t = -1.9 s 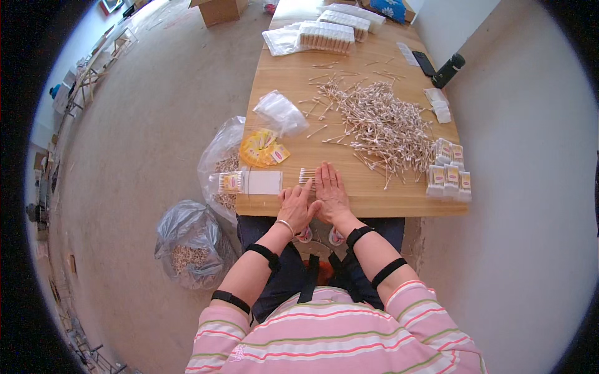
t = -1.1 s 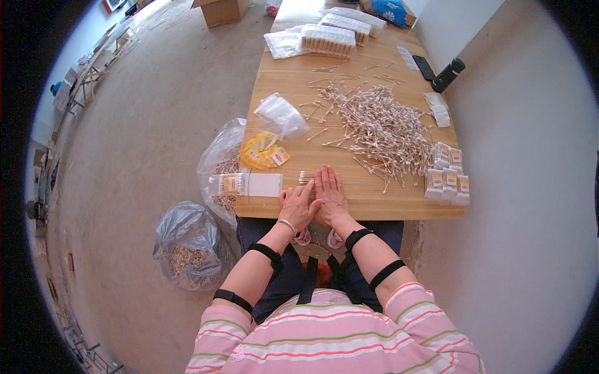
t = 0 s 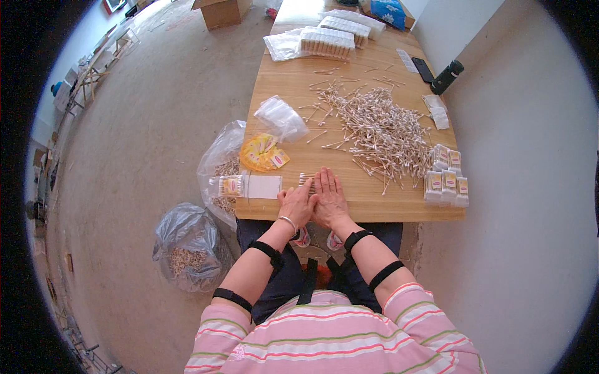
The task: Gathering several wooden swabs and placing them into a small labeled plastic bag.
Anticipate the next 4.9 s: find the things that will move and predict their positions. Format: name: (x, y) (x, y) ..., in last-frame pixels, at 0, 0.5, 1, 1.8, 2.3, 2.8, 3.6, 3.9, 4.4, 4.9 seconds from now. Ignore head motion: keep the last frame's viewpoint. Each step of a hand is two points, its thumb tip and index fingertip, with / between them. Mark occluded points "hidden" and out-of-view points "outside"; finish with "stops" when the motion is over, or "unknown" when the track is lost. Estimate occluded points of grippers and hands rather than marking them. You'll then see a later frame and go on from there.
bunch of wooden cotton swabs: (312, 181) (311, 183) (312, 186) (303, 191) (276, 193) (268, 189) (264, 187) (259, 189) (253, 189) (249, 187)
small yellow-labeled plastic bag of swabs: (230, 186) (230, 186) (230, 186) (230, 186) (230, 186) (230, 186) (230, 186) (236, 189) (242, 190) (241, 189)
left hand: (316, 197)/(310, 178) (309, 198)/(308, 175) (310, 195)/(310, 176) (298, 180)/(297, 169) (264, 184)/(270, 175) (248, 183)/(260, 174) (250, 182)/(252, 173) (230, 184)/(220, 173) (230, 183)/(232, 176) (227, 180)/(230, 174)
right hand: (313, 199)/(319, 172) (308, 203)/(319, 173) (306, 205)/(317, 176) (300, 205)/(313, 179) (273, 209)/(284, 186) unknown

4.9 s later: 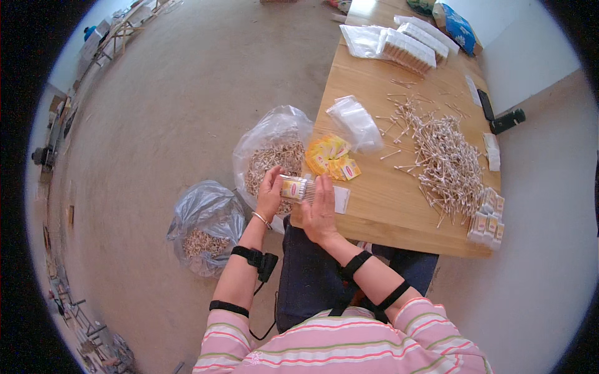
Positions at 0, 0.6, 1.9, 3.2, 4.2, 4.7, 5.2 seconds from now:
small yellow-labeled plastic bag of swabs: (293, 188) (295, 187) (284, 185) (285, 187) (283, 181) (267, 182) (356, 229)
left hand: (279, 175)/(281, 167) (281, 172)/(291, 165) (286, 178)/(289, 180) (293, 186)/(294, 188) (294, 176)/(295, 178) (274, 175)/(272, 175) (363, 231)/(364, 222)
right hand: (301, 203)/(319, 179) (302, 185)/(308, 168) (296, 185)/(297, 167) (293, 184)/(296, 167) (293, 187)/(295, 166) (289, 167)/(293, 156) (362, 214)/(365, 213)

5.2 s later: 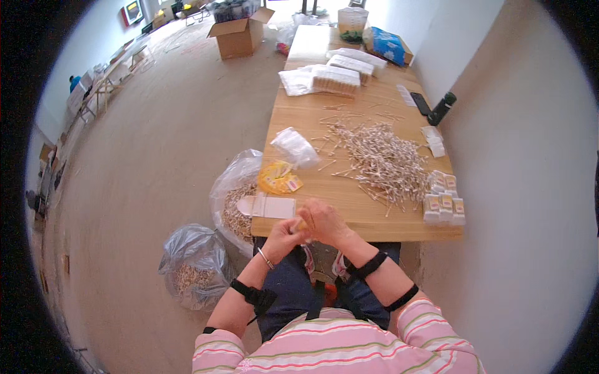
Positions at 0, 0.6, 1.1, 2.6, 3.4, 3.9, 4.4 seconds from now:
small yellow-labeled plastic bag of swabs: (299, 224) (326, 231) (324, 237) (328, 221) (333, 222) stops
left hand: (306, 226)/(307, 220) (341, 243)/(344, 238) (338, 248)/(340, 243) (331, 221)/(332, 216) (333, 225)/(333, 219) (331, 225)/(330, 219) (328, 225)/(327, 220)
right hand: (300, 210)/(305, 211) (341, 236)/(340, 225) (339, 240)/(339, 237) (337, 220)/(334, 219) (339, 221)/(339, 220) (336, 227)/(337, 222) (336, 227)/(335, 222)

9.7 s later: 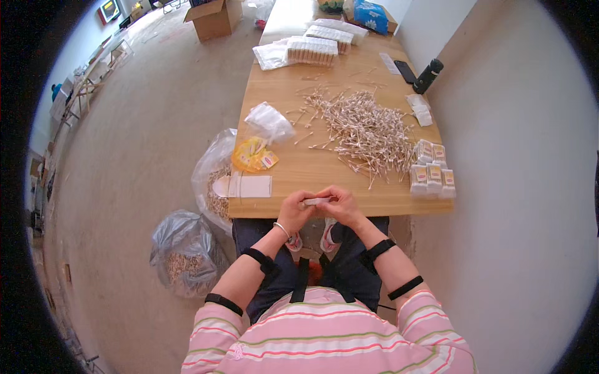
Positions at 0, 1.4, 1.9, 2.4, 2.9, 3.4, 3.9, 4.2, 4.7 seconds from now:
small yellow-labeled plastic bag of swabs: (315, 202) (314, 196) (317, 197) (317, 196) (315, 197) (317, 198) (316, 200) (321, 207) (331, 197)
left hand: (316, 205)/(314, 196) (308, 197)/(306, 194) (310, 196)/(310, 192) (310, 196)/(308, 190) (311, 196)/(310, 197) (312, 198)/(311, 196) (303, 193)/(307, 188) (309, 201)/(314, 182) (306, 211)/(308, 195)
right hand: (317, 203)/(318, 197) (318, 197)/(319, 195) (322, 199)/(327, 195) (320, 196)/(323, 191) (318, 198)/(318, 197) (323, 201)/(322, 196) (324, 192)/(325, 190) (328, 188)/(326, 191) (340, 192)/(338, 194)

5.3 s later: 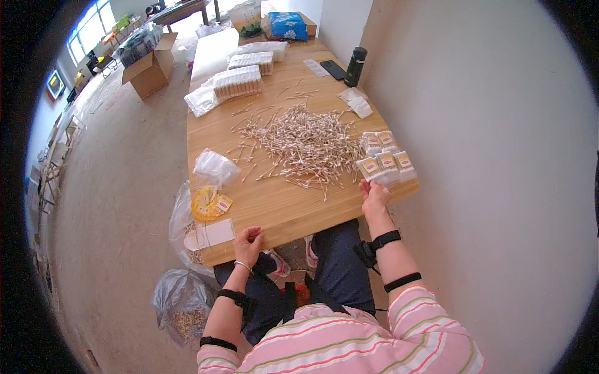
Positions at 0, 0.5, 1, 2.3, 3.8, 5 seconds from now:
empty clear plastic bag: hidden hidden (211, 163) (226, 222) (191, 242) (176, 242)
left hand: (261, 234)/(258, 229) (265, 234)/(263, 228) (266, 237)/(265, 233) (228, 226)/(231, 220) (194, 241)/(195, 241) (185, 247)/(183, 245)
right hand: (371, 178)/(372, 180) (370, 175)/(373, 183) (226, 186)/(217, 176) (236, 207)/(235, 198) (189, 235)/(194, 239) (187, 237)/(187, 235)

